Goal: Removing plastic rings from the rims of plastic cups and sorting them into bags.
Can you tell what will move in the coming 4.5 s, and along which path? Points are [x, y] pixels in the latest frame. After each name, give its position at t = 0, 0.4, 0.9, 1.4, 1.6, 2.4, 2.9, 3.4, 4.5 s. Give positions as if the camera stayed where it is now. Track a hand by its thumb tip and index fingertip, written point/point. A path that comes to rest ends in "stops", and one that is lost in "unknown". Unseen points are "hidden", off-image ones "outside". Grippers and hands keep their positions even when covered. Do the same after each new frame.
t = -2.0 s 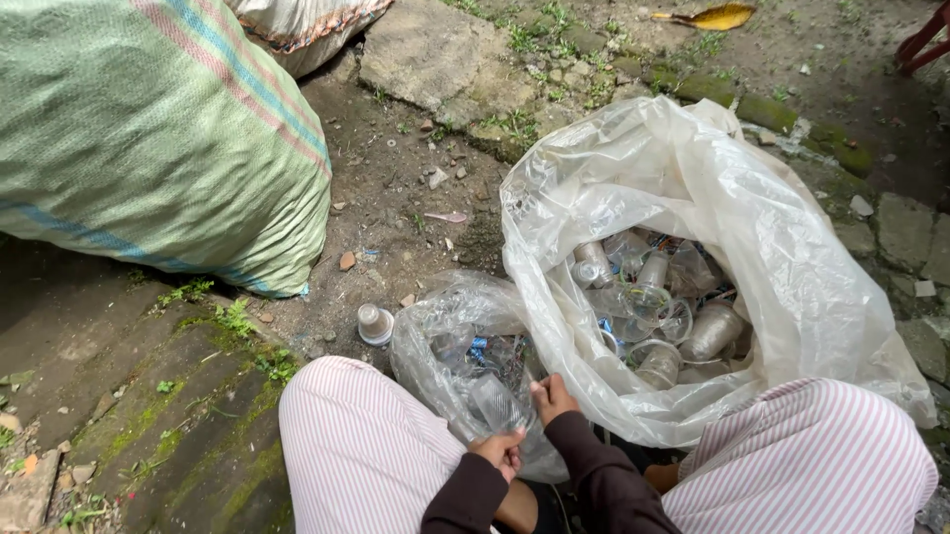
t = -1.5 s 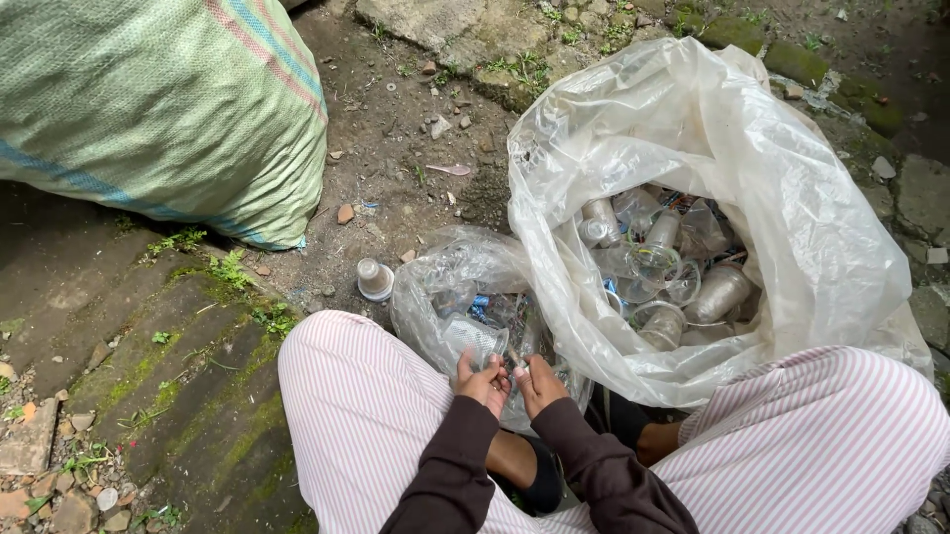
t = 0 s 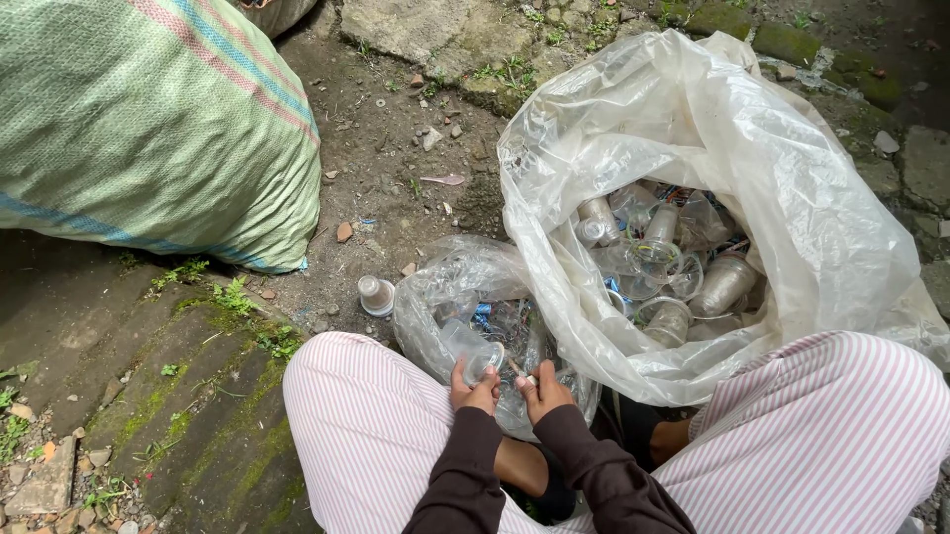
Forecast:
clear plastic cup with yellow rim: [482, 363] [483, 361] [470, 352] [514, 364] [514, 364] [488, 358] [478, 366] [478, 369] [491, 350]
small knife with white handle: [518, 372] [515, 374] [514, 375] [545, 368] [547, 366] [522, 384] [517, 387] [510, 391] [514, 383]
left hand: [491, 371]/[461, 358] [494, 376]/[472, 364] [482, 373]/[465, 365] [473, 365]/[499, 377] [511, 383]/[512, 397] [494, 373]/[493, 380] [493, 371]/[494, 378] [491, 375]/[493, 382] [497, 375]/[466, 361]
right hand: [523, 381]/[537, 380] [520, 381]/[537, 377] [516, 383]/[529, 382] [532, 370]/[545, 372] [531, 369]/[545, 361] [523, 389]/[539, 386] stops

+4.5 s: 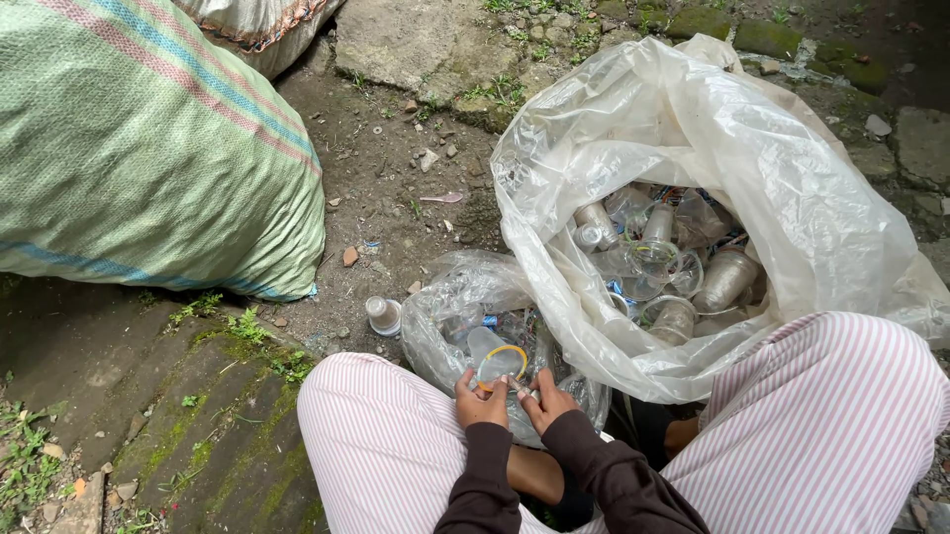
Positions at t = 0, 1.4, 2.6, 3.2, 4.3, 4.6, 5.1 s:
clear plastic cup with yellow rim: [496, 357] [500, 370] [494, 371] [487, 365] [484, 361] [500, 376] [504, 360]
small knife with white handle: [520, 389] [546, 378] [533, 389] [532, 373] [521, 383] [541, 359] [548, 366]
left hand: [502, 382]/[472, 370] [500, 391]/[484, 379] [521, 382]/[515, 380] [502, 384]/[508, 363] [494, 387]/[505, 366] [509, 407]/[522, 385] [516, 392]/[520, 376]
right hand: [525, 396]/[538, 392] [527, 385]/[540, 384] [518, 393]/[525, 396] [531, 383]/[530, 374] [525, 396]/[530, 382] [539, 364]/[544, 357] [528, 372]/[536, 375]

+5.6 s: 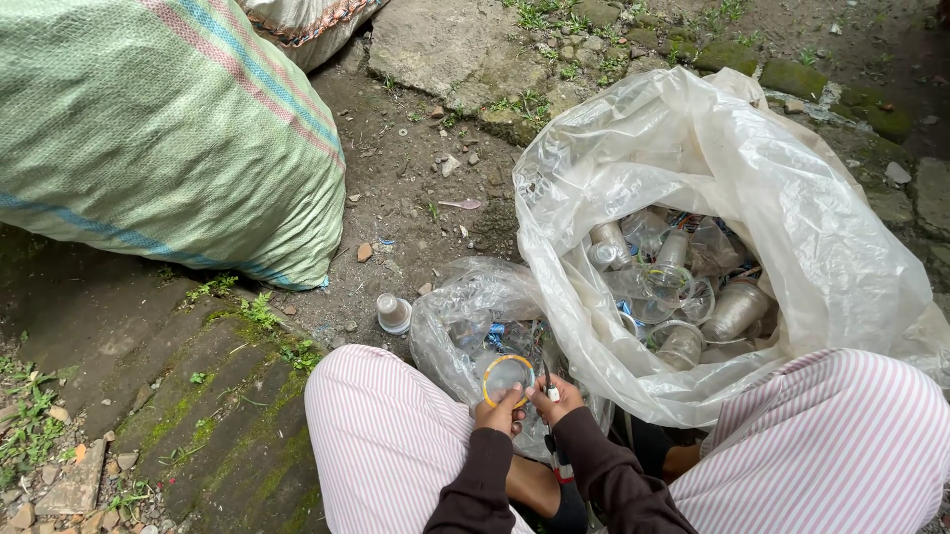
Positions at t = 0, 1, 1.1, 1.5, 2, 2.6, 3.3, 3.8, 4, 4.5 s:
clear plastic cup with yellow rim: [508, 380] [497, 378] [497, 380] [499, 387] [492, 379] stops
small knife with white handle: [551, 389] [526, 403] [525, 405] [530, 397] [531, 391] [522, 407] [524, 402] [519, 408] [523, 405] [535, 387]
left hand: [516, 387]/[518, 391] [509, 388]/[505, 383] [507, 393]/[507, 387] [507, 404]/[511, 412] [499, 393]/[505, 404] [500, 386]/[496, 395] [496, 396]/[504, 398] [496, 393]/[486, 382] [498, 397]/[478, 370] [500, 406]/[472, 366]
right hand: [529, 392]/[537, 393] [531, 410]/[542, 406] [530, 412]/[544, 406] [538, 404]/[548, 393] [534, 401]/[537, 402] [524, 415]/[532, 405] [529, 410]/[538, 402] [525, 415]/[537, 408] [526, 412]/[538, 401] [540, 393]/[551, 391]

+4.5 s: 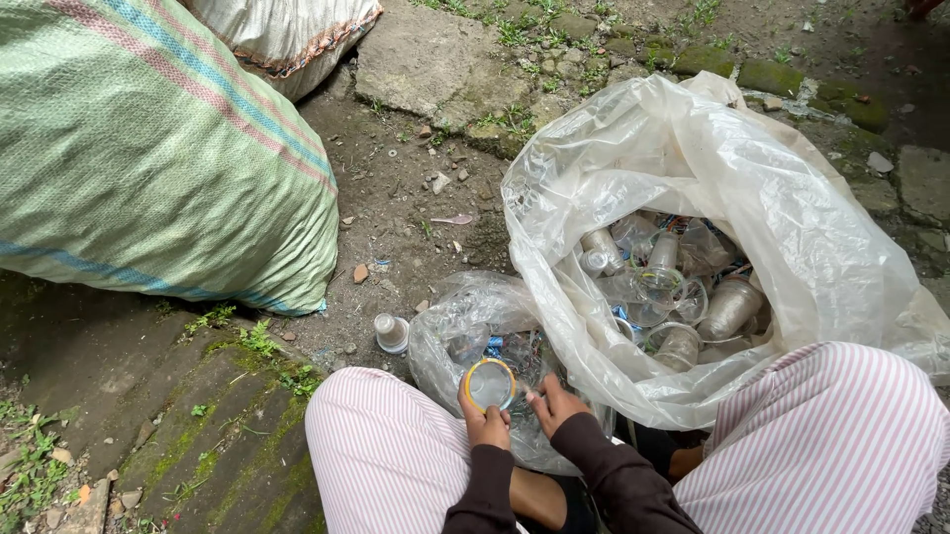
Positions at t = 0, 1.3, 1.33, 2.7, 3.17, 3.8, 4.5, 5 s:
clear plastic cup with yellow rim: [488, 384] [492, 386] [492, 386] [498, 380] [513, 379] [486, 377] [495, 383] [499, 386]
small knife with white handle: [528, 392] [533, 398] [533, 398] [550, 384] [554, 388] [523, 410] [520, 400] [541, 399]
left hand: [495, 413]/[466, 375] [492, 409]/[474, 378] [492, 409]/[474, 377] [495, 405]/[478, 367] [510, 403]/[486, 382] [490, 392]/[508, 411] [503, 400]/[503, 416] [504, 405]/[502, 420]
right hand: [534, 398]/[545, 394] [526, 399]/[518, 380] [526, 398]/[518, 380] [553, 377]/[535, 370] [534, 393]/[536, 389] [524, 408]/[528, 410] [528, 407]/[534, 403] [542, 386]/[534, 384]

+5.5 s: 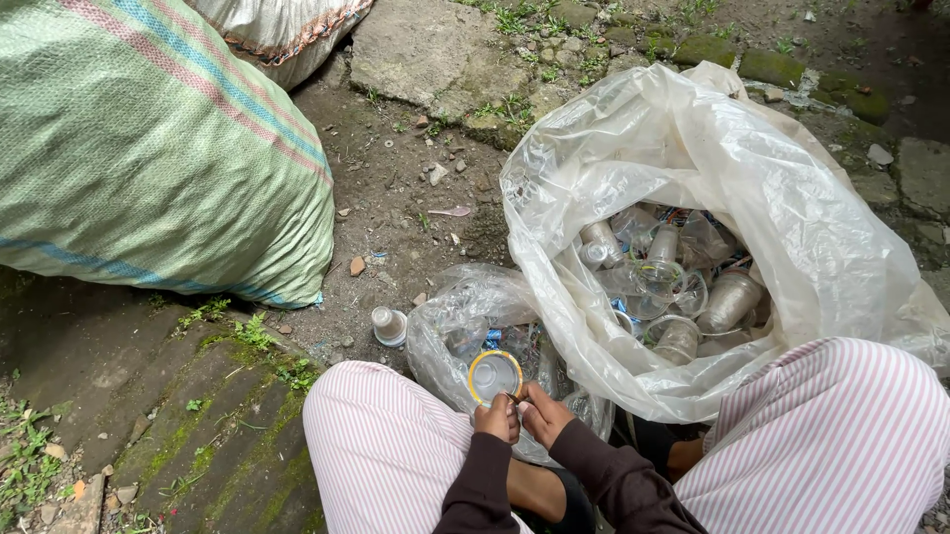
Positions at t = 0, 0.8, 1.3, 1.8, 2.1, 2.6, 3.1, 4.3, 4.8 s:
clear plastic cup with yellow rim: [493, 377] [512, 385] [489, 383] [497, 386] [497, 384] [508, 384] [501, 378] stops
small knife with white handle: [522, 403] [558, 382] [527, 411] [569, 365] [524, 404] [557, 383] [519, 404] [527, 393] [527, 391]
left hand: [501, 391]/[503, 412] [516, 403]/[509, 423] [495, 395]/[496, 417] [507, 403]/[499, 423] stops
right hand: [527, 407]/[518, 398] [539, 381]/[545, 387] [528, 416]/[535, 412] [572, 366]/[581, 368] [530, 412]/[531, 394] [536, 388]/[537, 389] [529, 413]/[531, 402] [537, 403]/[537, 395] [537, 399]/[539, 392]

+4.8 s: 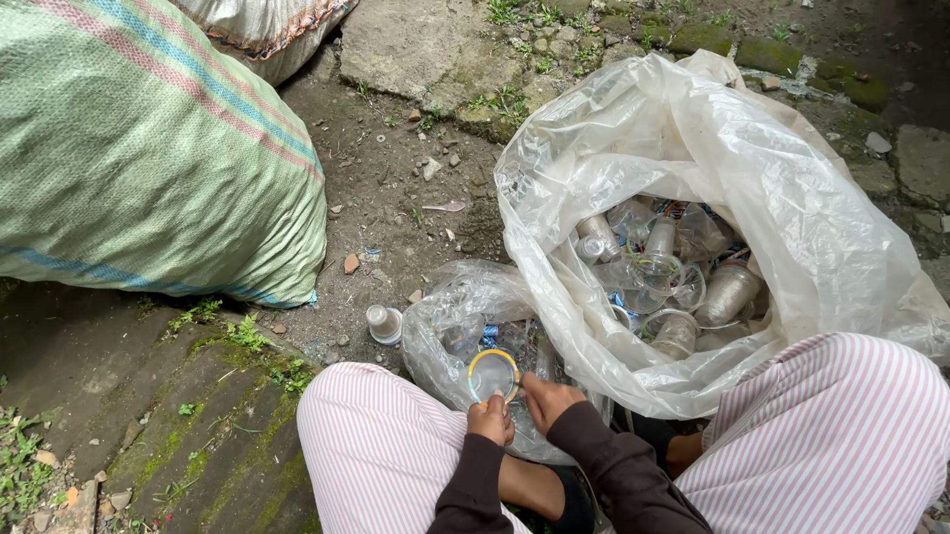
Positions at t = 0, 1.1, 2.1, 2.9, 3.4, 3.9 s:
small knife with white handle: [520, 387] [553, 360] [551, 356] [510, 397] [511, 403] [518, 396]
right hand: [531, 395]/[532, 388] [554, 365]/[564, 362] [555, 364]/[564, 359] [519, 409]/[524, 390] [524, 413]/[526, 396] [525, 405]/[534, 392]

